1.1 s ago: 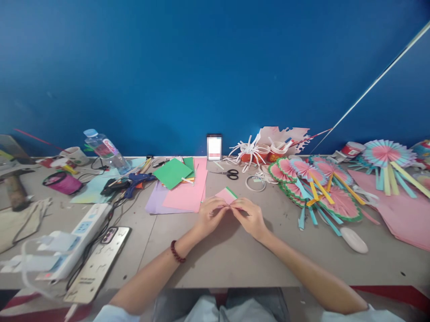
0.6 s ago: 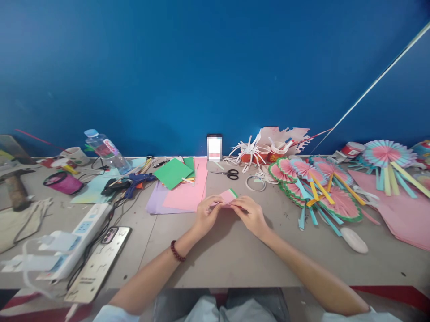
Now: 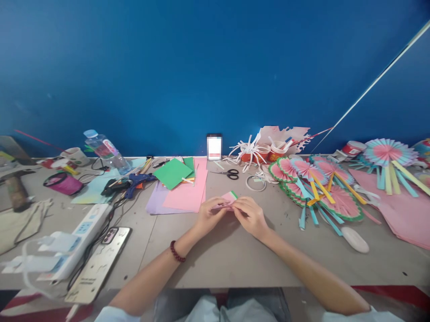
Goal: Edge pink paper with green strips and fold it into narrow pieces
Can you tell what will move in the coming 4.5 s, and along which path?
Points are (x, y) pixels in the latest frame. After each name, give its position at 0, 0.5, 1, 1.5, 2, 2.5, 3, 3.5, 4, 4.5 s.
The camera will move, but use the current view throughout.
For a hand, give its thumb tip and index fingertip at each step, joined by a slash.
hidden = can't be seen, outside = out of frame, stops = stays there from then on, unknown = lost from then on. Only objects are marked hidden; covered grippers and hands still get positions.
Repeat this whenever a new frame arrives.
left hand: (228, 207)/(229, 205) (223, 201)/(223, 204) (223, 202)/(224, 204) (227, 206)/(228, 207) (226, 205)/(228, 206) (224, 204)/(225, 205) (219, 198)/(219, 196) (219, 198)/(219, 198) (215, 195)/(215, 195) (215, 195)/(215, 195)
right hand: (236, 207)/(230, 210) (235, 204)/(231, 205) (235, 203)/(232, 206) (234, 206)/(229, 205) (235, 205)/(231, 205) (235, 205)/(231, 207) (237, 200)/(235, 202) (238, 199)/(236, 203) (240, 198)/(238, 193) (242, 197)/(241, 189)

